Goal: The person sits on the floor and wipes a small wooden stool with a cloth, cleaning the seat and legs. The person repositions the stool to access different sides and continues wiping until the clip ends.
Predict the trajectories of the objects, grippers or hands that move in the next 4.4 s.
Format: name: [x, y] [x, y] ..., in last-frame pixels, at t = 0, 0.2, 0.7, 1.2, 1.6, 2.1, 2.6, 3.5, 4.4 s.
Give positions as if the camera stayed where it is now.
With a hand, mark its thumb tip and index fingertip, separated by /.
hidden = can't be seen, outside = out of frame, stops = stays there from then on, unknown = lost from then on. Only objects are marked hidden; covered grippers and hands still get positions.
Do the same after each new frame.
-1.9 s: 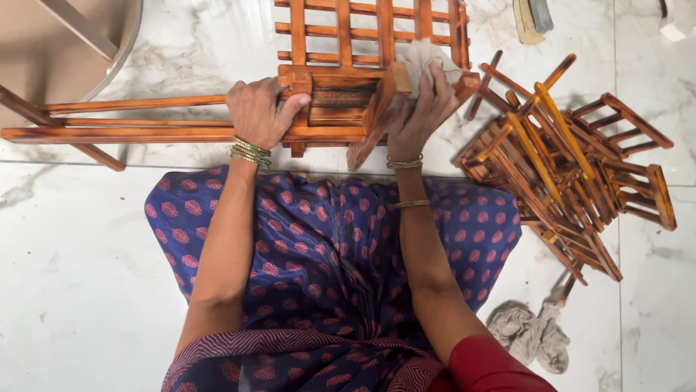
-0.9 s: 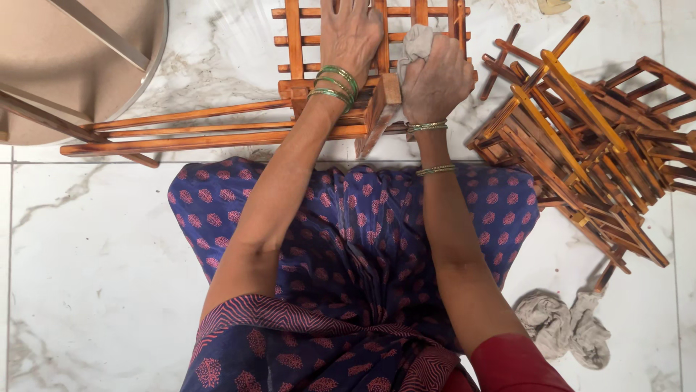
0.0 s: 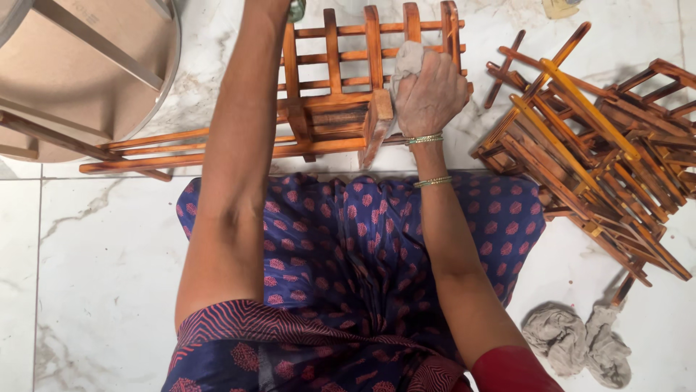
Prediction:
slatted wooden cart-shaped stool with long poles: [332, 114] [329, 114] [334, 117] [339, 90] [342, 96] [343, 91] [342, 92] [342, 93] [341, 84]
light grey wiping cloth: [408, 61] [408, 60] [435, 94] [394, 112] [433, 83] [412, 134] [473, 71] [387, 107] [354, 105]
left hand: [338, 30]/[325, 6] [351, 42]/outside [323, 131]/[272, 79] [305, 71]/[263, 41] [314, 83]/[270, 53] [312, 79]/[271, 52] [310, 83]/[270, 59] [324, 73]/[286, 68] [327, 75]/[285, 53]
right hand: [410, 74]/[423, 60] [410, 77]/[421, 59] [434, 102]/[448, 90] [386, 135]/[390, 128] [453, 69]/[467, 52] [410, 151]/[416, 142] [467, 77]/[487, 68] [386, 134]/[396, 128] [363, 119]/[363, 107]

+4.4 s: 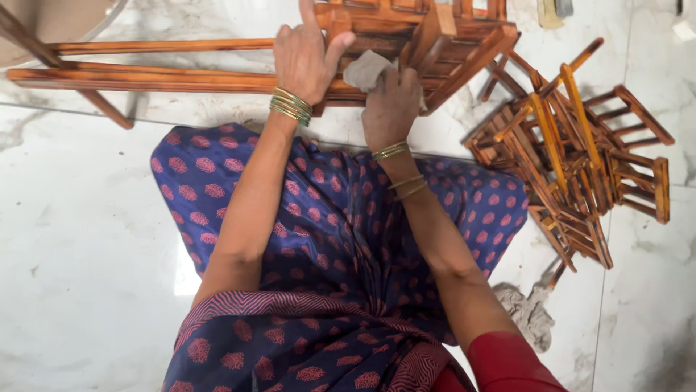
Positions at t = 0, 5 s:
slatted wooden cart-shaped stool with long poles: [364, 46] [365, 29]
light grey wiping cloth: [370, 72] [355, 39]
right hand: [377, 90]/[379, 76] [373, 38]/[363, 23]

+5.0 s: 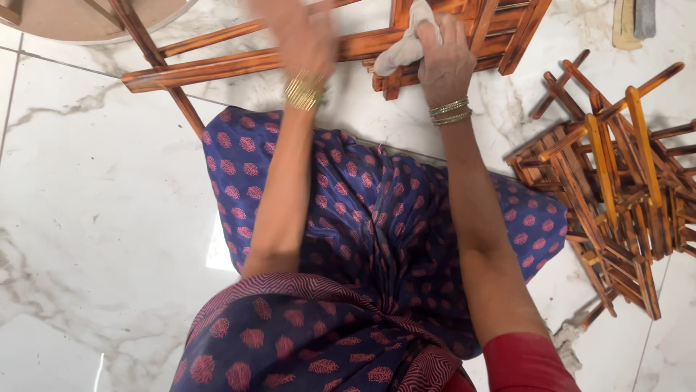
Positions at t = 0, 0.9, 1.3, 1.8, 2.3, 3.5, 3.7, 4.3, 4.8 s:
slatted wooden cart-shaped stool with long poles: [419, 33] [504, 11] outside outside [506, 18] [518, 36] [522, 36] [521, 35] [529, 30]
light grey wiping cloth: [408, 41] [340, 20] [465, 18] [428, 33] [394, 47] [328, 2] [423, 15] [327, 4] [464, 20]
right hand: [426, 42]/[418, 26] [355, 65]/[345, 28] [465, 39]/[463, 5] [342, 70]/[327, 49] [396, 62]/[404, 34] [334, 42]/[326, 12] [417, 30]/[411, 6] [337, 32]/[327, 17] [454, 27]/[450, 2]

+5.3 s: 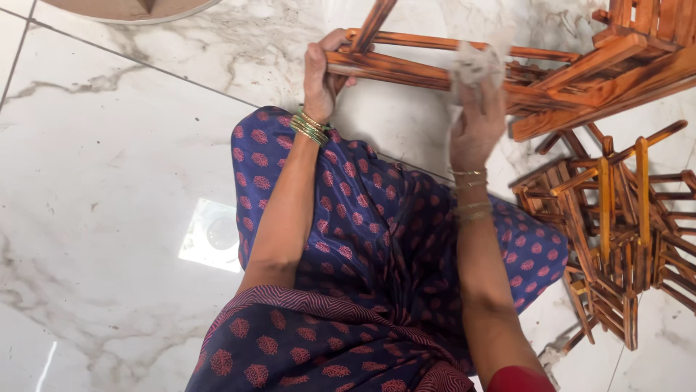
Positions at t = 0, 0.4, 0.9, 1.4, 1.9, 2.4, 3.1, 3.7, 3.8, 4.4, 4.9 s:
slatted wooden cart-shaped stool with long poles: [549, 82] [537, 81] [542, 84] [538, 82] [532, 83] [540, 80] [518, 81] [472, 112] [467, 107] [436, 114] [434, 114]
light grey wiping cloth: [476, 68] [356, 61] [417, 24] outside [407, 114] [333, 110] [576, 146] [474, 164] [463, 166] [547, 149] [428, 96]
left hand: [312, 50]/[364, 38] [305, 44]/[356, 36] [314, 44]/[364, 51] [327, 42]/[372, 48] [332, 34]/[354, 35] [332, 48]/[351, 56] [256, 32]/[267, 46] [190, 55]/[208, 33] [197, 55]/[217, 30] [171, 46]/[223, 54] [184, 46]/[225, 55]
right hand: [463, 91]/[467, 63] [352, 102]/[349, 88] [404, 53]/[453, 15] outside [398, 123]/[396, 106] [326, 110]/[343, 90] [553, 140]/[604, 142] [480, 156]/[483, 149] [466, 162]/[471, 154] [534, 165]/[554, 139] [445, 108]/[438, 93]

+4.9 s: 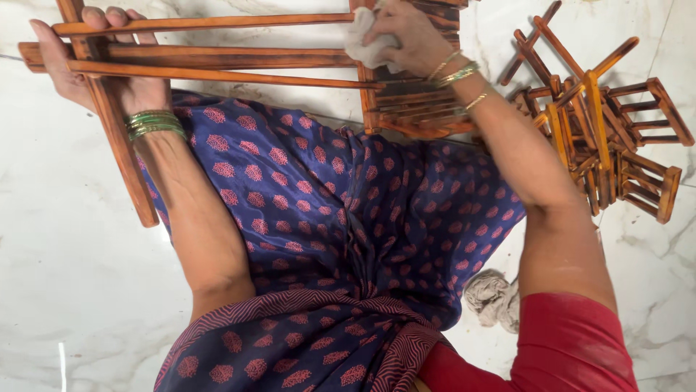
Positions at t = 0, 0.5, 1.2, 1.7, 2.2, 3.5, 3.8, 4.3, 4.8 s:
slatted wooden cart-shaped stool with long poles: [375, 63] [376, 60] [377, 65] [368, 55] [365, 52] [378, 65] [370, 66] stops
light grey wiping cloth: [368, 39] [448, 30] [448, 84] [322, 53] [254, 52] [346, 32] [441, 40] [376, 19] [456, 81]
left hand: [25, 32]/[89, 34] [30, 57]/[96, 57] [64, 63]/[75, 35] [47, 37]/[75, 32] [63, 45]/[85, 45] [31, 44]/[90, 43] [36, 64]/[76, 52] [37, 68]/[66, 60] [49, 51]/[65, 49]
right hand: [389, 51]/[377, 35] [442, 18]/[452, 0] [451, 90]/[447, 90] [320, 52]/[318, 35] [278, 69]/[262, 59] [365, 32]/[352, 20] [446, 50]/[440, 42] [381, 33]/[378, 14] [456, 83]/[448, 65]

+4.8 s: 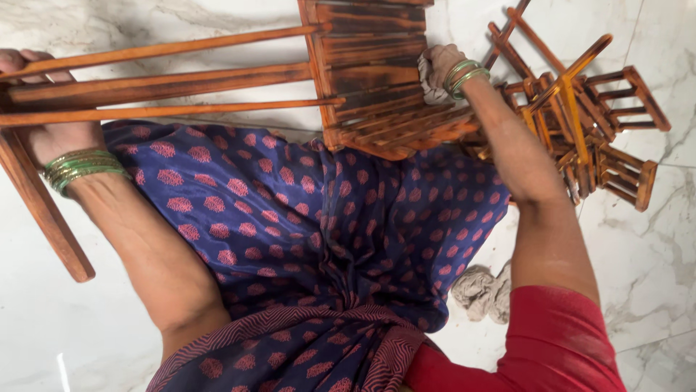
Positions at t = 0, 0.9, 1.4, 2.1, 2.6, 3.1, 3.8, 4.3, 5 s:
light grey wiping cloth: [433, 76] [422, 11] outside outside outside outside [416, 22] [430, 41] [380, 67]
left hand: outside outside outside/[12, 79] outside/[14, 74] outside/[11, 78] outside/[14, 82] outside/[8, 73] outside/[5, 69] outside
right hand: [433, 78]/[424, 60] [435, 27]/outside outside outside outside outside [489, 70]/[503, 8] [538, 39]/[536, 20] [386, 66]/[387, 27]

